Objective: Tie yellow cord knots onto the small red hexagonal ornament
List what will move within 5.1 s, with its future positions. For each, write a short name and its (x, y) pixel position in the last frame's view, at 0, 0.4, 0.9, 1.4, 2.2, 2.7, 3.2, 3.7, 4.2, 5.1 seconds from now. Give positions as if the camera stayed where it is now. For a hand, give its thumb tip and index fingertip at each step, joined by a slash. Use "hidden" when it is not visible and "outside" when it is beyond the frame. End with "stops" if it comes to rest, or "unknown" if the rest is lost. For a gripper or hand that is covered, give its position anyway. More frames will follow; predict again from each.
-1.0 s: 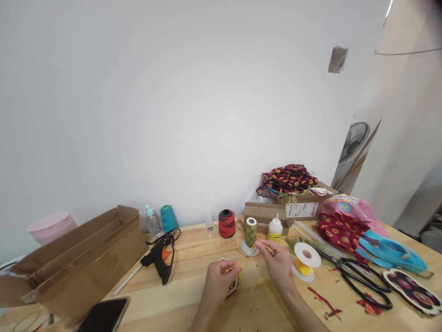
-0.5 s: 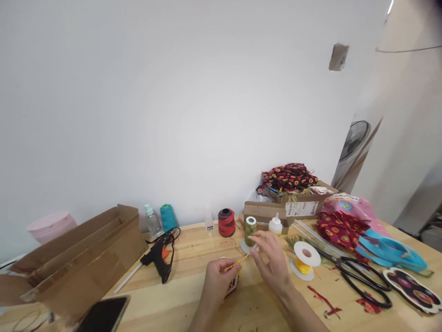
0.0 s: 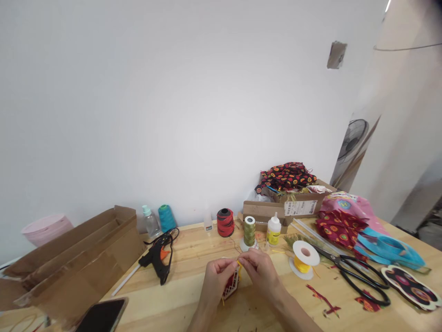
red ornament with wooden lattice frame: (230, 285) (230, 285) (228, 286) (230, 287) (229, 292) (227, 290) (226, 293) (227, 290) (228, 288) (228, 294)

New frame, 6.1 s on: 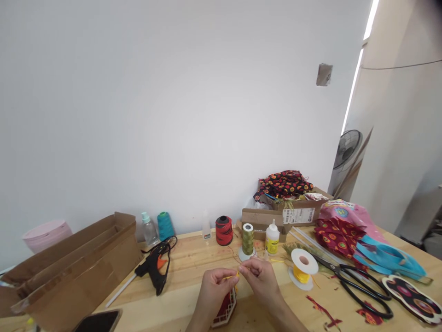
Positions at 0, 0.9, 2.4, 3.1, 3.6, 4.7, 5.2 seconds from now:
left hand: (239, 277)/(239, 275) (237, 272)/(238, 275) (235, 271)/(236, 276) (234, 270)/(236, 267) (232, 267)/(230, 254) (233, 267)/(228, 253) (230, 267)/(225, 253)
right hand: (241, 265)/(240, 274) (240, 265)/(239, 272) (237, 275)/(232, 272) (238, 271)/(234, 273) (239, 270)/(233, 270) (250, 271)/(250, 274) (283, 250)/(278, 276)

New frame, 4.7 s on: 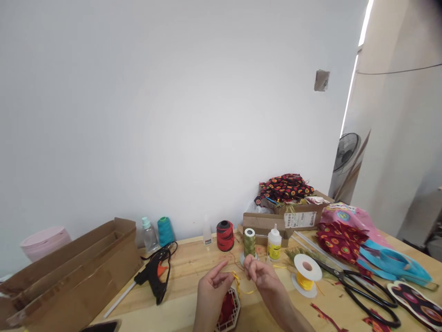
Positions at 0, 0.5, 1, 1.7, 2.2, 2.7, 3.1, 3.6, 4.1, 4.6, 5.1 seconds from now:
red ornament with wooden lattice frame: (228, 309) (226, 310) (227, 310) (227, 316) (228, 316) (229, 316) (228, 316) (228, 316) (228, 320) (229, 317) (233, 314)
left hand: (235, 274)/(230, 260) (232, 274)/(226, 259) (235, 275)/(230, 262) (239, 279)/(239, 277) (240, 279)/(241, 279) (243, 280)/(244, 278) (241, 280)/(241, 282) (241, 281)/(241, 285) (242, 281)/(245, 282) (239, 275)/(244, 284) (240, 275)/(244, 288)
right hand: (252, 278)/(253, 282) (286, 256)/(281, 284) (238, 278)/(237, 279) (237, 277)/(236, 279) (240, 275)/(239, 277) (244, 273)/(239, 273) (247, 267)/(243, 268) (249, 268)/(244, 261) (243, 273)/(239, 282) (244, 271)/(241, 281) (247, 271)/(242, 278)

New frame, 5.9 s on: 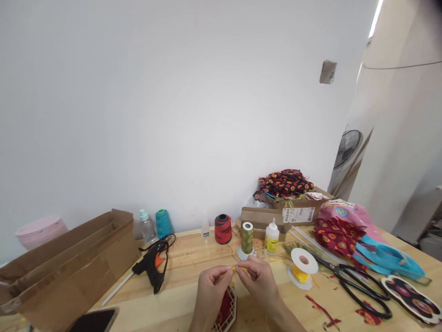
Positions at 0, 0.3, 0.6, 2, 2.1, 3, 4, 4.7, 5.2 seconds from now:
left hand: (235, 269)/(240, 274) (235, 267)/(239, 276) (235, 269)/(238, 266) (235, 271)/(237, 278) (236, 271)/(237, 280) (234, 270)/(234, 276) (236, 271)/(240, 272) (231, 269)/(231, 269) (232, 267)/(228, 258)
right hand: (238, 266)/(234, 271) (240, 265)/(238, 275) (240, 264)/(238, 271) (238, 265)/(237, 274) (238, 265)/(237, 274) (245, 259)/(246, 274) (235, 276)/(228, 270) (237, 273)/(233, 274) (238, 268)/(233, 275)

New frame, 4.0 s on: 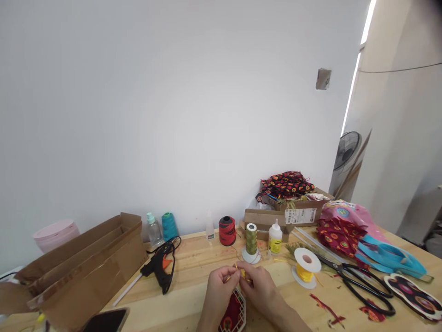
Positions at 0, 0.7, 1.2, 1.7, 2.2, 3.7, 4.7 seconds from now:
left hand: (241, 271)/(246, 271) (237, 268)/(236, 269) (237, 267)/(233, 259) (239, 269)/(234, 256) (241, 269)/(235, 257) (239, 270)/(237, 262) (240, 272)/(242, 270)
right hand: (241, 276)/(234, 269) (242, 273)/(239, 274) (243, 267)/(239, 274) stops

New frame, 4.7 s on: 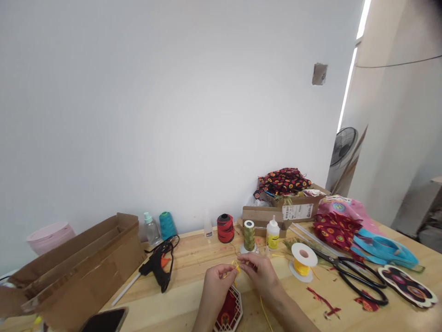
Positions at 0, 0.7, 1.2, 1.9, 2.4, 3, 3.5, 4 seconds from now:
right hand: (242, 263)/(237, 260) (255, 252)/(253, 253) (246, 261)/(243, 248) (245, 259)/(242, 267) (247, 258)/(243, 267) (248, 256)/(246, 265) stops

